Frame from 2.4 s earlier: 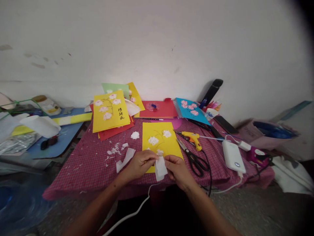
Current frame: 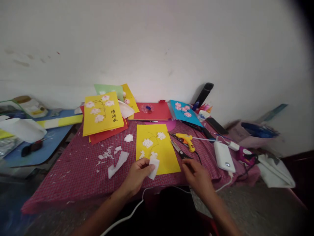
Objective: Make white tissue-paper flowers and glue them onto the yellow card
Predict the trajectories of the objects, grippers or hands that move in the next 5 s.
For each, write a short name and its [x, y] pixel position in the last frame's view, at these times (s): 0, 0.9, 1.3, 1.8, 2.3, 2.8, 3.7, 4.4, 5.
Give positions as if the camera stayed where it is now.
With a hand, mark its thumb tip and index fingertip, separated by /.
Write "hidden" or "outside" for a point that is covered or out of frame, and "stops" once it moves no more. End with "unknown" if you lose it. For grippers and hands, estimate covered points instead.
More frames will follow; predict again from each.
short white tissue strip: [154, 168] [152, 163] [153, 165] [150, 162] [151, 166] [153, 171] [150, 162] [153, 167] [155, 172]
black-handled scissors: [183, 155] [197, 167] [186, 175] [180, 182] [178, 183] [176, 183] [177, 187] [174, 187] [172, 185]
left hand: [155, 166]/[153, 167] [153, 163]/[152, 161] [155, 163]/[153, 163] [153, 161]/[149, 161] [154, 165]/[151, 165] [156, 172]/[152, 172] [153, 161]/[149, 161] [151, 157]/[155, 163] [155, 162]/[156, 167]
right hand: [182, 166]/[181, 163] [201, 177]/[193, 167] [191, 194]/[181, 172] [197, 195]/[184, 182] [193, 195]/[180, 183] [189, 192]/[175, 186] [185, 209]/[177, 185] [179, 202]/[172, 185] [178, 201]/[171, 185]

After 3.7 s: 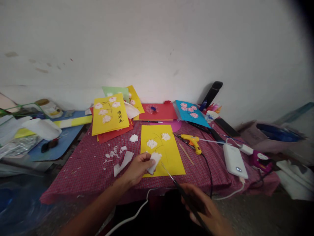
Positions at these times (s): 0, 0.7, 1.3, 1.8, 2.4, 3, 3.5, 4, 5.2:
short white tissue strip: [154, 163] [157, 168] [158, 173] [159, 175] [160, 177] [159, 171] [159, 170] [158, 169] [157, 171]
black-handled scissors: [181, 190] [176, 189] [175, 188] [176, 189] [176, 189] [177, 186] [177, 185] [176, 182] [185, 179]
left hand: [157, 162]/[153, 162] [155, 158]/[159, 164] [158, 163]/[160, 168] [161, 173]/[160, 170] [164, 176]/[159, 173] [161, 170]/[159, 165] [160, 169]/[159, 164] [162, 173]/[161, 172] [159, 177]/[158, 177]
right hand: [189, 213]/[181, 188] [183, 206]/[175, 187] [182, 205]/[174, 188] [186, 207]/[177, 185] [186, 206]/[179, 184] [187, 202]/[181, 182] [187, 201]/[181, 181] [186, 198]/[181, 179] [192, 192]/[187, 176]

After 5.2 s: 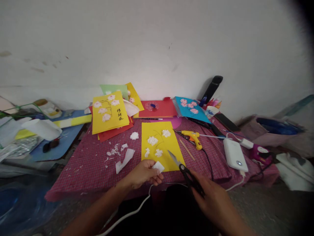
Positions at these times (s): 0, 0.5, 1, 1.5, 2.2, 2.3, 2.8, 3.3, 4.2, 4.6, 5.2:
short white tissue strip: [158, 167] [145, 151] [125, 136] [133, 135] stops
black-handled scissors: [186, 174] [196, 154] [198, 154] [197, 153] [198, 154] [197, 153] [193, 164] [168, 177] [164, 176] [161, 174] [163, 173]
long white tissue strip: [126, 160] [126, 160] [126, 160] [126, 160] [126, 154] [125, 155] [130, 158] [134, 153] [139, 153] [141, 156] [142, 156]
left hand: [161, 173]/[160, 173] [148, 155]/[147, 156] [124, 138]/[126, 140] [128, 139]/[133, 135] [124, 162]/[125, 164] [123, 160]/[124, 161] [130, 153]/[131, 155] [133, 150]/[134, 151] [136, 146]/[139, 149] [139, 149]/[143, 150] [142, 152]/[144, 152]
right hand: [193, 186]/[188, 171] [195, 161]/[196, 150] [195, 162]/[198, 152] [195, 162]/[198, 153] [195, 162]/[198, 152] [196, 162]/[198, 152] [193, 176]/[194, 160] [181, 191]/[171, 179] [175, 184]/[165, 176] [171, 182]/[163, 175] [171, 181]/[163, 173]

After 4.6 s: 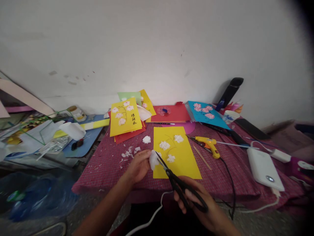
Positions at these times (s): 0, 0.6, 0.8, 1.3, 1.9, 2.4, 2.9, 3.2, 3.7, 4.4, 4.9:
long white tissue strip: [154, 159] [154, 160] [155, 159] [155, 159] [154, 160] [155, 161] [157, 164] [158, 164] [159, 166] [157, 167] [157, 168]
left hand: [152, 152]/[156, 154] [155, 156]/[156, 155] [156, 157]/[156, 156] [156, 157]/[157, 156] [157, 158]/[155, 156] [157, 158]/[155, 156] [159, 163]/[157, 158] [159, 164]/[158, 159] [160, 167]/[162, 162] [159, 165]/[158, 166] [159, 166]/[159, 167]

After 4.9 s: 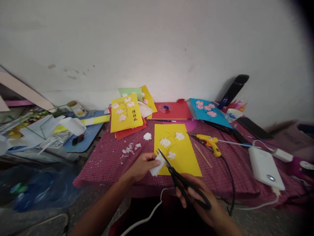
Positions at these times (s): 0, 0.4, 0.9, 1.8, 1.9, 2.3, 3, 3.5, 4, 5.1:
black-handled scissors: [177, 178] [179, 177] [176, 179] [177, 178] [177, 179] [177, 179] [185, 184] [181, 188] [178, 187] [178, 185]
long white tissue strip: [158, 165] [158, 164] [157, 164] [157, 166] [157, 166] [157, 167] [155, 158] [157, 162] [160, 167] [161, 173]
left hand: [160, 163]/[159, 164] [160, 163]/[159, 163] [160, 163]/[159, 164] [161, 163]/[158, 165] [161, 163]/[158, 165] [161, 164]/[157, 166] [158, 154]/[156, 157] [157, 153]/[160, 158] [159, 156]/[162, 163] [164, 170]/[163, 159]
right hand: [188, 188]/[178, 178] [191, 183]/[179, 179] [187, 189]/[177, 178] [187, 188]/[177, 177] [187, 188]/[177, 177] [188, 188]/[178, 180] [190, 198]/[183, 183] [185, 199]/[178, 184] [182, 199]/[175, 184] [188, 201]/[181, 181]

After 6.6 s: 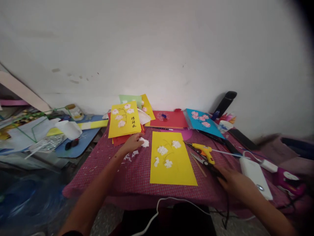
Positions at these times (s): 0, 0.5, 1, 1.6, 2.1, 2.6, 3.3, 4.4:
black-handled scissors: [208, 166] [210, 165] [220, 152] [214, 145] [195, 134] [195, 135] [198, 137] [198, 137]
long white tissue strip: [145, 152] [143, 141] [142, 141] [142, 142] [142, 142] [142, 142] [141, 140] [142, 143]
right hand: [219, 175]/[213, 166] [222, 175]/[213, 164] [224, 159]/[222, 153] [219, 152]/[216, 147] [201, 140]/[197, 137] [203, 139]/[199, 138] [176, 136]/[174, 136] [200, 165]/[195, 161]

